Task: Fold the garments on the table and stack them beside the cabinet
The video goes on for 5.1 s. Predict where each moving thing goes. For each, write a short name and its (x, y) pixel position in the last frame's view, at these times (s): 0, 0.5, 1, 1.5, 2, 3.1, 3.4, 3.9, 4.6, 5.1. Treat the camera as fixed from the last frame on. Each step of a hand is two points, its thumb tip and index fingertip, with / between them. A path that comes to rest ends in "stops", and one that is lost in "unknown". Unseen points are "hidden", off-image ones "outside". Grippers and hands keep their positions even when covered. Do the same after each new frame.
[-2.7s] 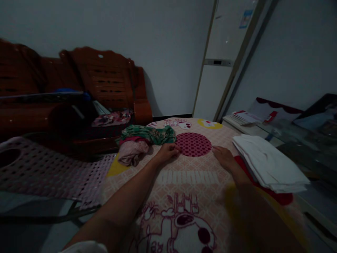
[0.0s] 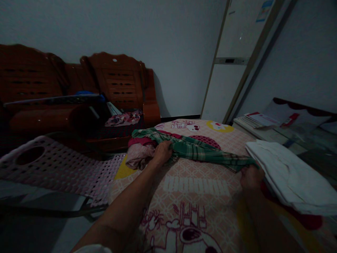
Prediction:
green plaid garment: (190, 148) (184, 163) (178, 178) (181, 175) (177, 165) (205, 168) (204, 168) (207, 167) (209, 167) (214, 168)
left hand: (169, 150)/(173, 145) (161, 137)/(161, 136) (165, 139)/(164, 139) (165, 140)/(165, 140) (162, 137)/(160, 138) (190, 117)/(189, 109) (173, 143)/(172, 138) (174, 135)/(173, 135) (173, 148)/(171, 148) (189, 161)/(190, 160)
right hand: (247, 165)/(248, 163) (219, 177)/(218, 183) (194, 201)/(186, 195) (176, 242)/(176, 236) (191, 197)/(184, 186) (231, 171)/(238, 178) (219, 163)/(221, 164) (240, 152)/(239, 155) (234, 160)/(235, 163) (239, 169)/(241, 171)

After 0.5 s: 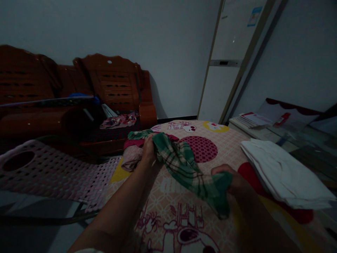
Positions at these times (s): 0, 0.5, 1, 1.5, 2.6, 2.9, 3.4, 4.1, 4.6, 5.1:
green plaid garment: (180, 163) (175, 179) (177, 176) (173, 165) (202, 168) (200, 168) (204, 167) (205, 167) (210, 167) (209, 166)
left hand: (157, 139)/(158, 138) (162, 140)/(161, 140) (161, 141)/(161, 142) (158, 138)/(156, 139) (186, 118)/(185, 110) (170, 144)/(169, 139) (170, 136)/(170, 136) (170, 149)/(168, 149) (186, 162)/(186, 160) (188, 172)/(190, 170)
right hand: (215, 176)/(214, 182) (191, 201)/(183, 196) (174, 244)/(174, 237) (188, 197)/(181, 186) (227, 170)/(234, 176) (215, 163)/(217, 163) (236, 152)/(235, 155) (229, 159)/(230, 162) (235, 168)/(237, 169) (221, 172)/(221, 170)

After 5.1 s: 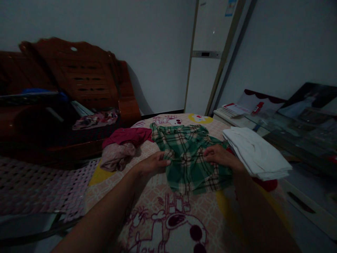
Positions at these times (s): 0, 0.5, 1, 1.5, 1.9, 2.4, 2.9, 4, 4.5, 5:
green plaid garment: (191, 155) (187, 151) (189, 148) (189, 149) (181, 164) (179, 173) (178, 171) (180, 175) (179, 172) (180, 170)
left hand: (172, 164)/(174, 162) (163, 151)/(162, 143) (157, 144)/(157, 139) (155, 145)/(155, 140) (140, 164)/(144, 158) (157, 139)/(156, 143) (146, 131)/(145, 129) (162, 132)/(163, 132) (164, 120)/(165, 122) (166, 125)/(167, 119)
right hand: (205, 160)/(204, 158) (193, 170)/(193, 169) (184, 168)/(184, 166) (184, 170)/(181, 172) (175, 222)/(172, 218) (177, 245)/(171, 241) (176, 247)/(170, 243) (204, 137)/(204, 136) (204, 118)/(203, 116) (195, 125)/(193, 119)

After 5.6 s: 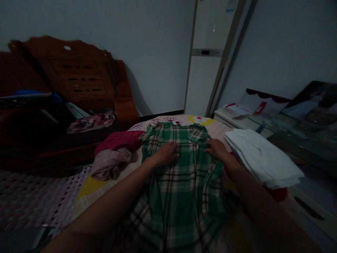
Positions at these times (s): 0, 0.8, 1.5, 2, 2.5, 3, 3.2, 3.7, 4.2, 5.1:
green plaid garment: (182, 179) (180, 178) (181, 180) (180, 177) (179, 177) (179, 178) (179, 178) (179, 178) (180, 179) (189, 180)

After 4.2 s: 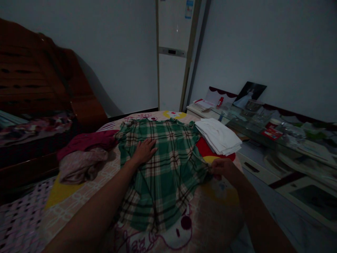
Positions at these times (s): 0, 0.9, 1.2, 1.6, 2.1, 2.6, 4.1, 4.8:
green plaid garment: (161, 165) (170, 165) (172, 164) (171, 163) (173, 163) (169, 165) (170, 165) (164, 164)
left hand: (156, 148)/(156, 141) (156, 148)/(156, 141) (153, 149)/(154, 143) (125, 162)/(120, 171) (127, 183)/(122, 188) (93, 222)/(97, 214) (78, 249)/(106, 206) (172, 221)/(179, 212)
right hand: (210, 171)/(215, 172) (243, 179)/(244, 182) (199, 168)/(199, 170) (169, 178)/(170, 181) (167, 175)/(171, 179) (168, 175)/(170, 178) (154, 199)/(155, 199) (167, 184)/(169, 184)

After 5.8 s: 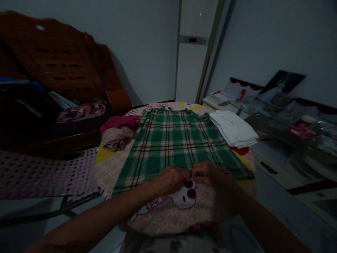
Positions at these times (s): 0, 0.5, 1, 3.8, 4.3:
green plaid garment: (175, 142) (176, 141) (176, 140) (172, 149) (175, 150)
left hand: (185, 182)/(186, 182) (180, 171)/(184, 176) (182, 173)/(189, 170) (145, 108)/(145, 106) (161, 123)/(160, 119)
right hand: (195, 178)/(194, 181) (195, 169)/(195, 171) (194, 175)/(195, 172) unknown

